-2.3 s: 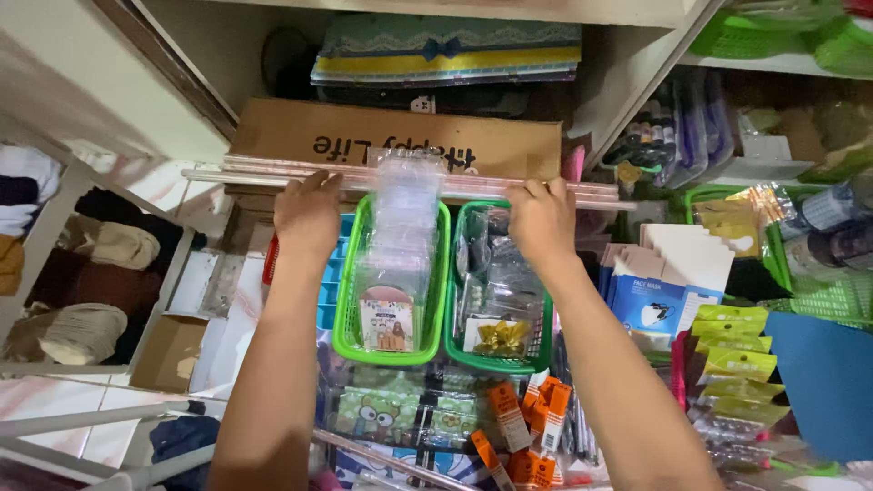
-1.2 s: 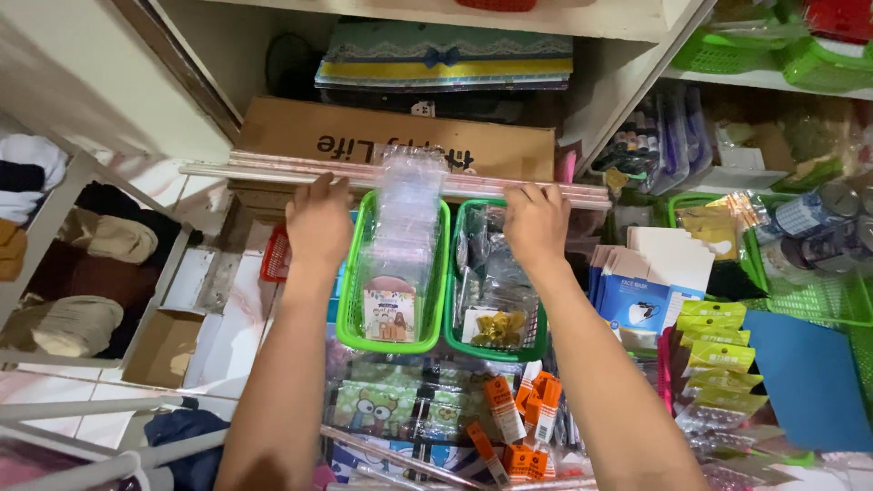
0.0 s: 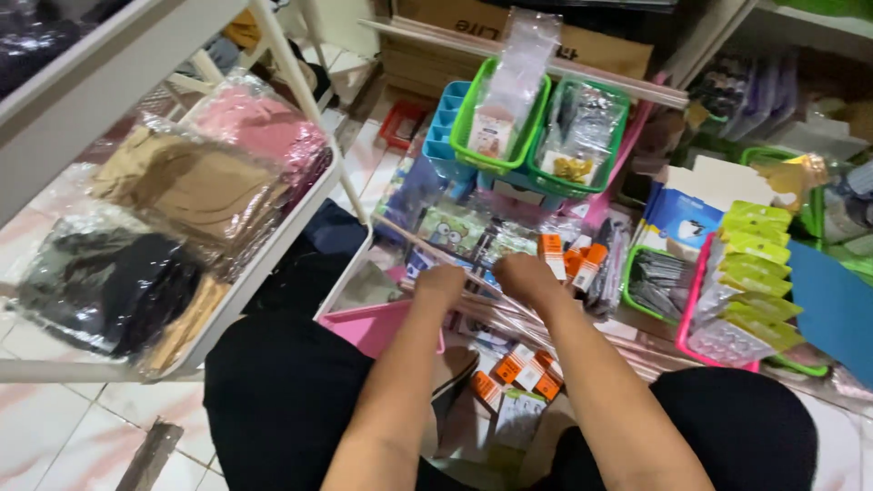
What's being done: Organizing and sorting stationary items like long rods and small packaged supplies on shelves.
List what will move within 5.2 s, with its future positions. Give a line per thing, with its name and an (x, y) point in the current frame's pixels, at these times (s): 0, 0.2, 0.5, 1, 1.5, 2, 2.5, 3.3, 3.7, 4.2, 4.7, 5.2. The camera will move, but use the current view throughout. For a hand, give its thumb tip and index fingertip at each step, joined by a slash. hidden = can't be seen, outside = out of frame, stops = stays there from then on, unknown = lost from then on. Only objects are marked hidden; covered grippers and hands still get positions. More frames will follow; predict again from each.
long pink wrapped rod: (502, 297) (502, 297) (496, 302) (605, 197) (639, 110) (628, 83) (511, 73) (574, 130) (637, 144) (682, 150) (625, 140) (627, 125)
left hand: (452, 283)/(452, 281) (471, 286)/(476, 279) (484, 291)/(485, 291) (540, 189)/(541, 190) (603, 125)/(609, 124) (600, 116)/(618, 106) (519, 105)/(542, 105) (542, 147)/(557, 152) (543, 148)/(555, 151) (469, 126)/(473, 126) (574, 158)/(593, 146) (594, 164)/(606, 137)
right hand: (503, 276)/(503, 281) (515, 298)/(516, 302) (504, 310)/(514, 305) (589, 208)/(592, 199) (650, 130)/(641, 117) (656, 126)/(656, 115) (679, 157)/(664, 148) (628, 177)/(612, 167) (610, 171)/(618, 150) (678, 181)/(666, 180) (614, 173)/(614, 158) (622, 161)/(622, 153)

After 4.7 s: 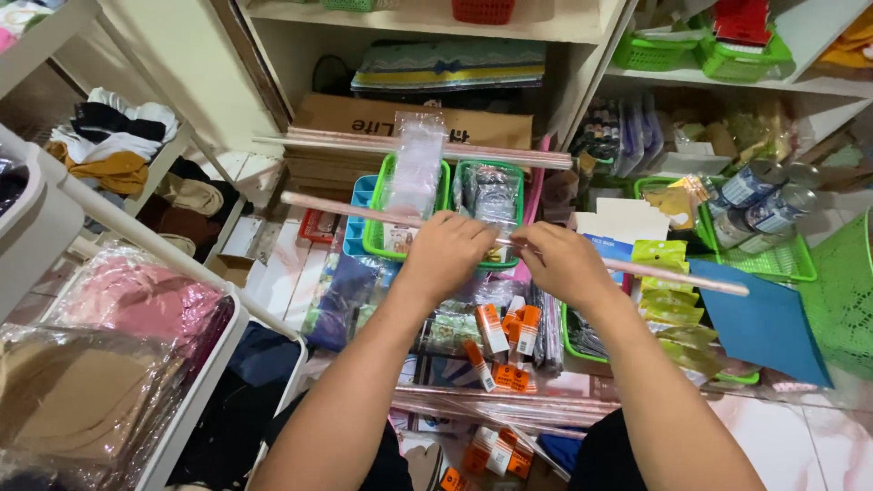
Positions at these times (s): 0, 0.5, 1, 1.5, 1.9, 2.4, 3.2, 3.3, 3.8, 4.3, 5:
long pink wrapped rod: (513, 241) (507, 233) (433, 222) (444, 226) (446, 230) (395, 220) (417, 241) (415, 238) (410, 218) (404, 223) (403, 246)
left hand: (480, 245)/(494, 230) (498, 251)/(502, 225) (430, 222)/(433, 224) (452, 227)/(450, 229) (470, 243)/(478, 237) (419, 226)/(421, 225) (486, 243)/(489, 220) (499, 242)/(502, 222) (498, 240)/(510, 233) (481, 237)/(490, 235) (504, 258)/(504, 249)
right hand: (521, 250)/(516, 236) (524, 239)/(522, 232) (583, 236)/(576, 235) (519, 253)/(524, 229) (510, 249)/(507, 240) (585, 247)/(574, 246) (527, 240)/(525, 239) (525, 238)/(525, 235) (548, 245)/(540, 238) (557, 254)/(565, 231) (544, 253)/(547, 251)

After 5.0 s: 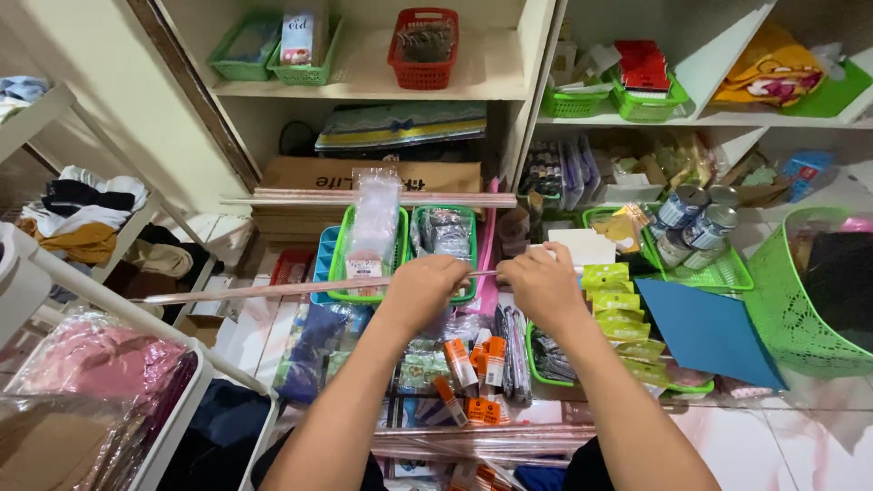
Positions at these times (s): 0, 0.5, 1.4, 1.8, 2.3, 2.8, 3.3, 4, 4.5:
long pink wrapped rod: (371, 282) (420, 274) (497, 271) (507, 264) (516, 264) (512, 267) (493, 277) (402, 267) (394, 267)
left hand: (464, 284)/(464, 276) (454, 280)/(464, 272) (442, 273)/(447, 270) (408, 269)/(410, 265) (345, 269)/(356, 264) (365, 267)/(375, 262) (428, 293)/(432, 258) (434, 267)/(432, 266) (427, 277)/(426, 269)
right hand: (503, 277)/(505, 275) (497, 278)/(489, 273) (482, 272)/(481, 270) (499, 268)/(498, 263) (503, 267)/(506, 260) (501, 272)/(504, 266) (477, 282)/(476, 278) (502, 271)/(498, 264) (534, 267)/(532, 258)

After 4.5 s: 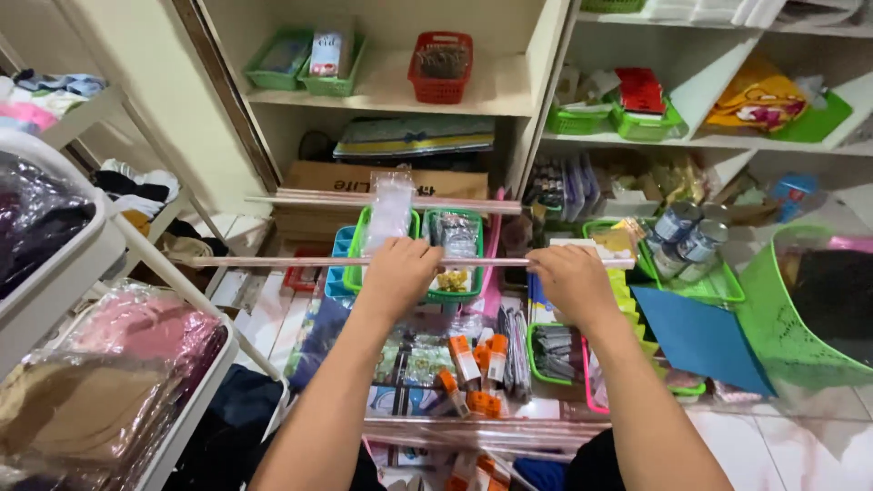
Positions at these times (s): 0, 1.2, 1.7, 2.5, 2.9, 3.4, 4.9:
long pink wrapped rod: (406, 261) (405, 267) (407, 260) (424, 262) (432, 262) (409, 248) (423, 264)
left hand: (436, 270)/(436, 263) (423, 272)/(423, 261) (439, 267)/(436, 257) (448, 265)/(444, 261) (447, 268)/(448, 263) (419, 253)/(429, 249) (441, 267)/(445, 270)
right hand: (534, 267)/(532, 258) (550, 268)/(547, 267) (511, 253)/(510, 251) (510, 264)/(506, 263) (500, 266)/(500, 261) (531, 262)/(520, 254) (488, 279)/(490, 259)

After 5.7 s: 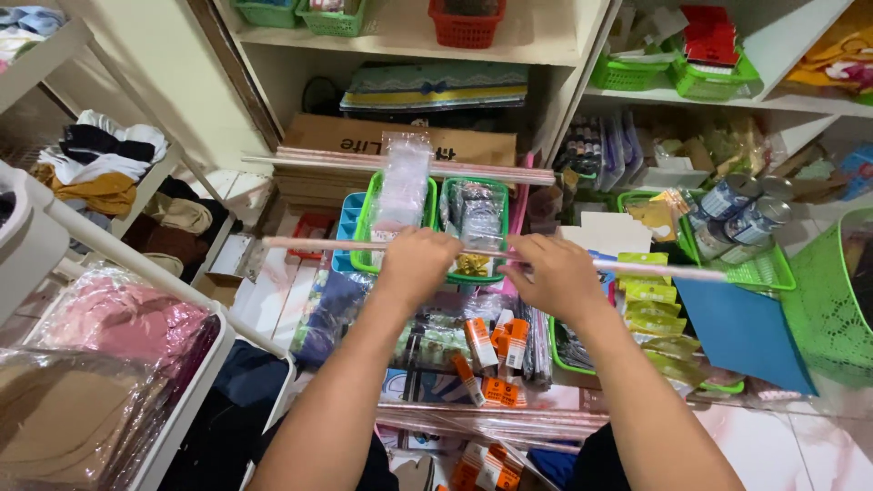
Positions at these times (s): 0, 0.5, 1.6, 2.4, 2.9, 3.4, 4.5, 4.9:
long pink wrapped rod: (491, 254) (534, 247) (534, 249) (498, 256) (462, 250) (441, 227) (407, 149) (410, 171)
left hand: (444, 252)/(448, 254) (417, 251)/(421, 252) (404, 262)/(402, 246) (469, 262)/(465, 250) (439, 251)/(443, 253) (407, 226)/(405, 224) (373, 144)/(371, 140) (372, 166)/(375, 161)
right hand: (505, 265)/(507, 245) (540, 247)/(537, 248) (552, 248)/(545, 247) (514, 261)/(516, 255) (517, 265)/(519, 246) (530, 248)/(528, 236) (480, 159)/(480, 155) (472, 169)/(481, 169)

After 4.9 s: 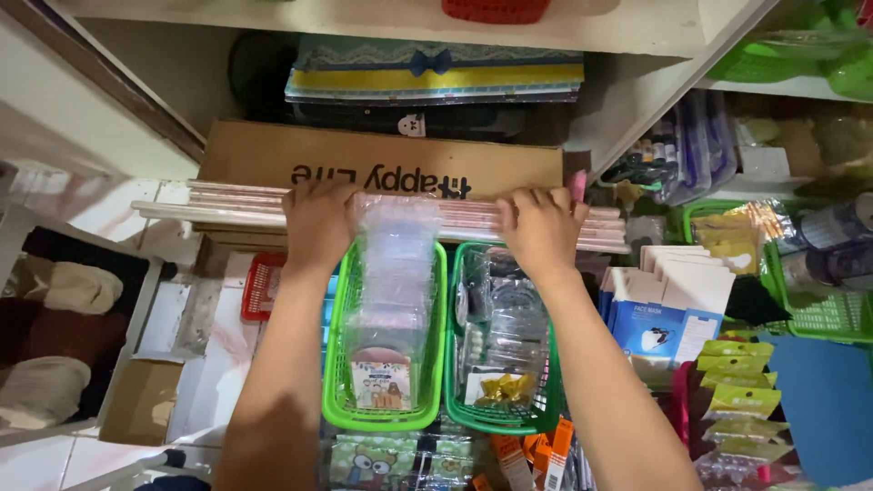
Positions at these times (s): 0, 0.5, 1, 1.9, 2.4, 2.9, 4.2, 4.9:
long pink wrapped rod: hidden hidden hidden hidden hidden (519, 480) (648, 420) (595, 433)
left hand: (351, 202)/(355, 191) (352, 204)/(352, 188) (344, 224)/(349, 208) (381, 363)/(383, 348) (437, 475)/(432, 459) (431, 460)/(432, 455) (512, 394)/(520, 392) (563, 478)/(573, 448)
right hand: (504, 205)/(516, 202) (502, 212)/(513, 203) (506, 214)/(517, 205) (487, 366)/(490, 356) (480, 483)/(487, 467) (480, 461)/(481, 455) (602, 432)/(602, 415) (600, 415)/(607, 402)

